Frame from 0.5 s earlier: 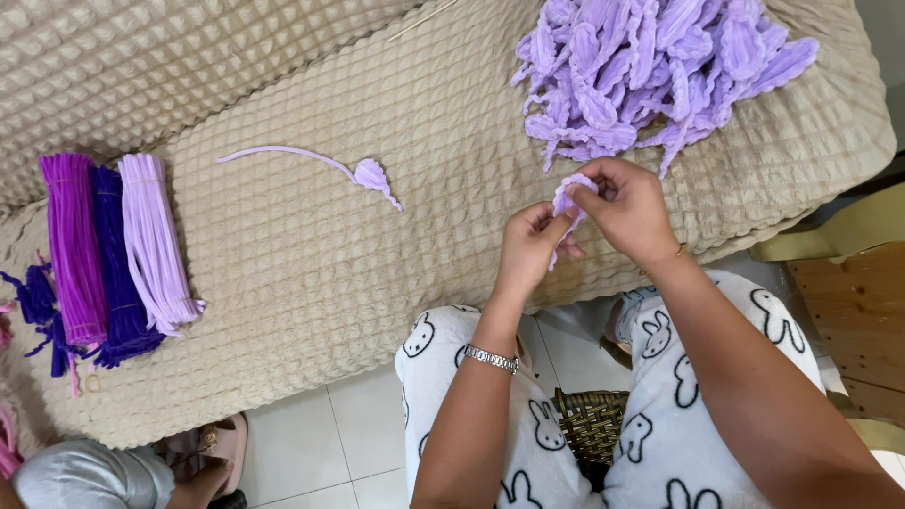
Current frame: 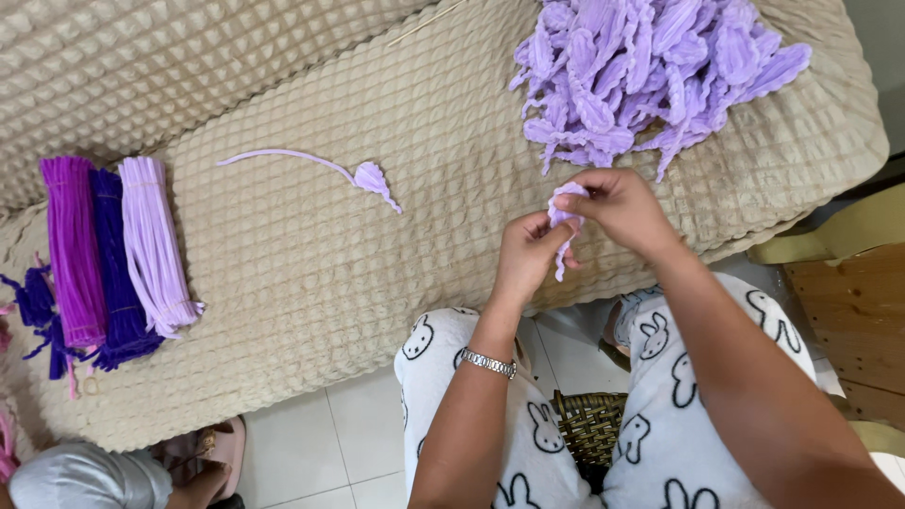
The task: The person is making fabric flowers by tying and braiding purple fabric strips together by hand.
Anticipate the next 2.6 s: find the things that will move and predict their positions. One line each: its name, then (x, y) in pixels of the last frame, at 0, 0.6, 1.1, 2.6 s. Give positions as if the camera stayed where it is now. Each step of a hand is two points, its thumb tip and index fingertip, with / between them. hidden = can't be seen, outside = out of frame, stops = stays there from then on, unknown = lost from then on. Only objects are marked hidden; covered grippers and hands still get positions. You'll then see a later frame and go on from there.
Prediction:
left hand: (576, 224)/(575, 231) (592, 221)/(586, 260) (551, 211)/(564, 242) (579, 223)/(582, 236)
right hand: (553, 206)/(556, 201) (569, 169)/(568, 181) (556, 189)/(568, 207) (554, 199)/(565, 194)

